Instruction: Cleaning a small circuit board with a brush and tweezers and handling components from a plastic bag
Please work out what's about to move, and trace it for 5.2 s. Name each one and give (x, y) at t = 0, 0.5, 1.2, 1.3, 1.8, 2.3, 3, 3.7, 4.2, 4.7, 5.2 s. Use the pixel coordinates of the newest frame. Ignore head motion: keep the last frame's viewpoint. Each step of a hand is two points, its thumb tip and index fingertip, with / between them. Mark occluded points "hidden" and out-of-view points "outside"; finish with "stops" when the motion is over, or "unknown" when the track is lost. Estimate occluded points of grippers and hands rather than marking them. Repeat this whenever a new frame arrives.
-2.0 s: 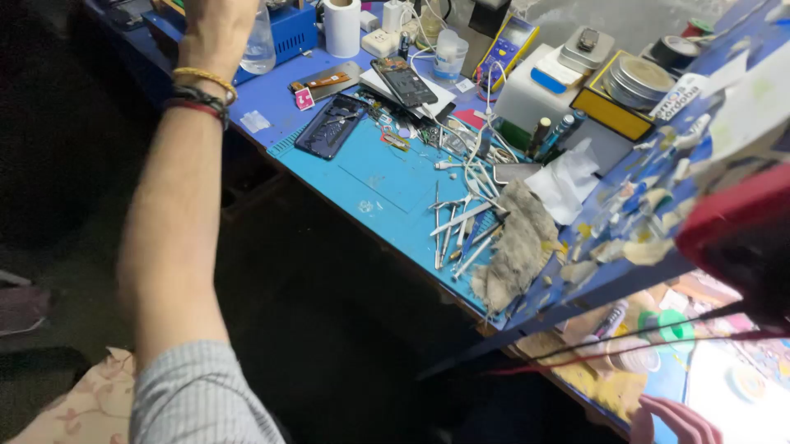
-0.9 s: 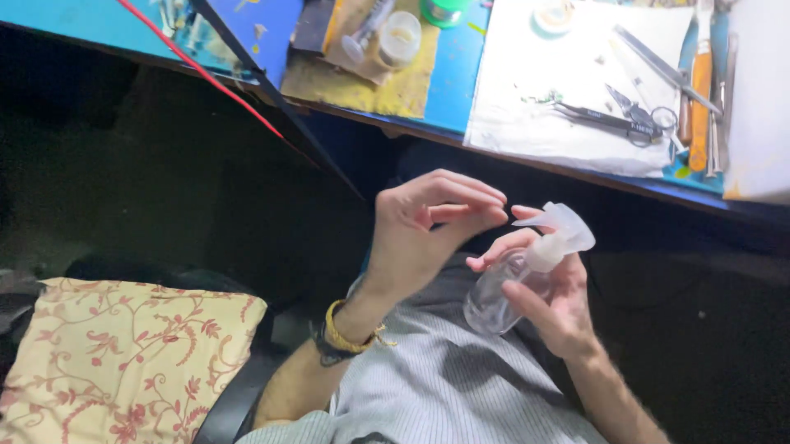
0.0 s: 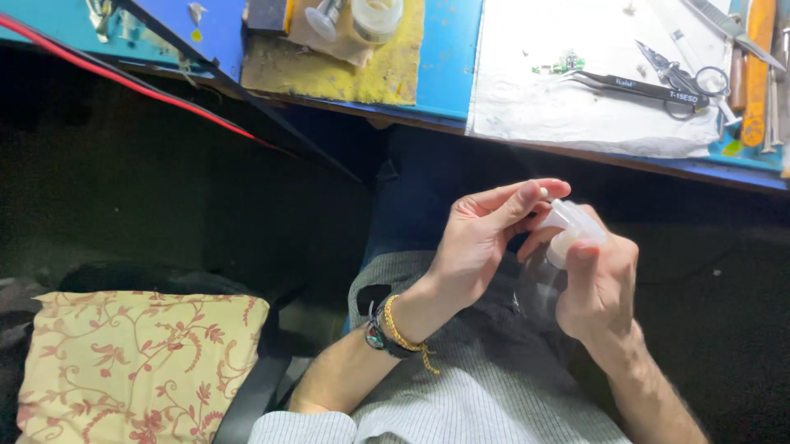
clear plastic spray bottle: (551, 261) (473, 271) outside outside outside outside hidden hidden hidden hidden hidden
black curved tweezers: (636, 88) (636, 88) (636, 88) (636, 88) (636, 88) (636, 88) (630, 95) (592, 114) (658, 124) (712, 106) (716, 109)
small green circuit board: (563, 64) (563, 64) (563, 64) (563, 64) (563, 64) (563, 64) (563, 64) (563, 64) (566, 49) (569, 44) (572, 39)
tiny cotton wad: (544, 192) hidden hidden hidden hidden hidden hidden (543, 69) (614, 100) (674, 77) (678, 77)
left hand: (533, 190)/(560, 191) (450, 185)/(466, 178) (320, 192)/(318, 190) (328, 189)/(326, 187) (330, 211)/(329, 204) (393, 232)/(392, 230) (544, 59)/(553, 6) (546, 45)/(557, 13) (535, 17)/(570, 5) (552, 48)/(566, 56) (570, 13)/outside
right hand: (591, 248)/(526, 258) (476, 237)/(459, 226) outside outside outside (504, 227)/(489, 206) (644, 72)/(641, 49) (603, 91)/(603, 79) (677, 104)/(672, 99) (731, 90)/(709, 94) (734, 93)/(714, 96)

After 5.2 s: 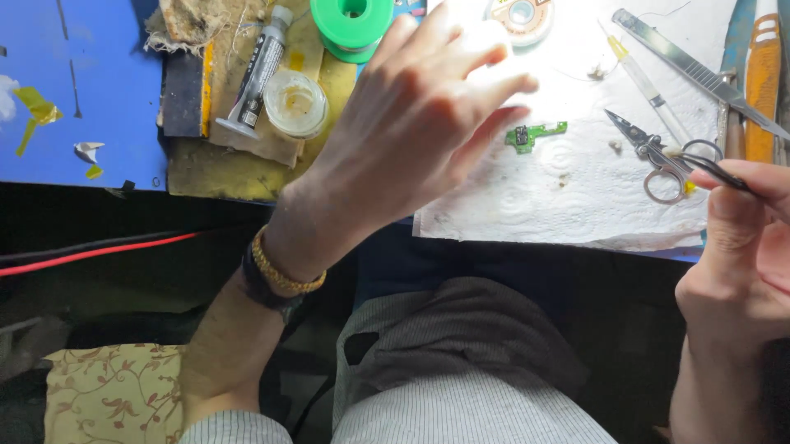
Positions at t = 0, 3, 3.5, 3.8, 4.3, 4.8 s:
black curved tweezers: (722, 174) hidden (561, 187) (563, 187) (568, 186) (573, 185)
small green circuit board: (532, 134) (471, 162) (468, 162) (470, 163) (461, 163) (461, 163)
tiny cotton wad: (671, 150) hidden (540, 189) (534, 187) (521, 182) (502, 176)
left hand: (527, 107)/(520, 87) (479, 171)/(453, 155) (478, 171)/(449, 158) (482, 175)/(450, 156) (517, 172)/(501, 170) (516, 168)/(488, 181)

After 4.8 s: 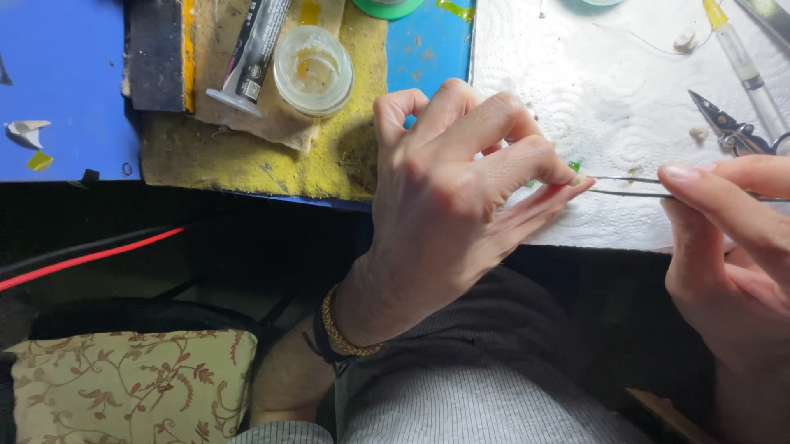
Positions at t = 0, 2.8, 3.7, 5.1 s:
black curved tweezers: (644, 186) (633, 178) (631, 178) (618, 172)
small green circuit board: (570, 168) (540, 163) stops
left hand: (597, 172)/(555, 185) (535, 170)/(515, 155) stops
right hand: (679, 183)/(678, 174) (676, 179)/(659, 177) (677, 174)/(658, 172) (666, 165)/(638, 165)

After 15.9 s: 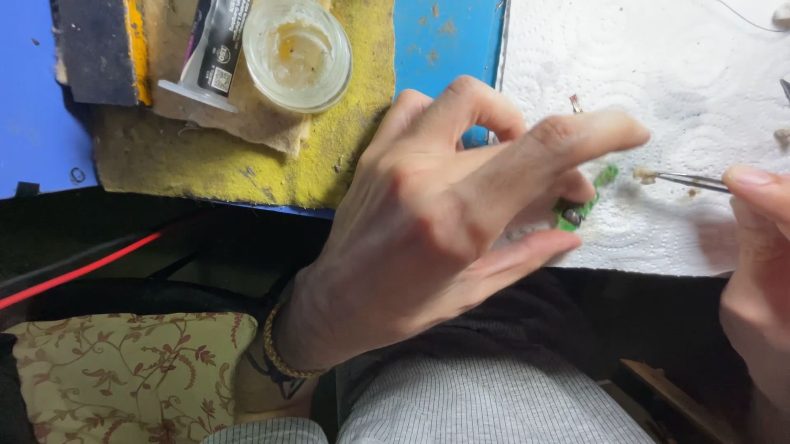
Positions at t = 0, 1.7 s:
left hand: (579, 243)/(626, 137) (657, 221)/(659, 152)

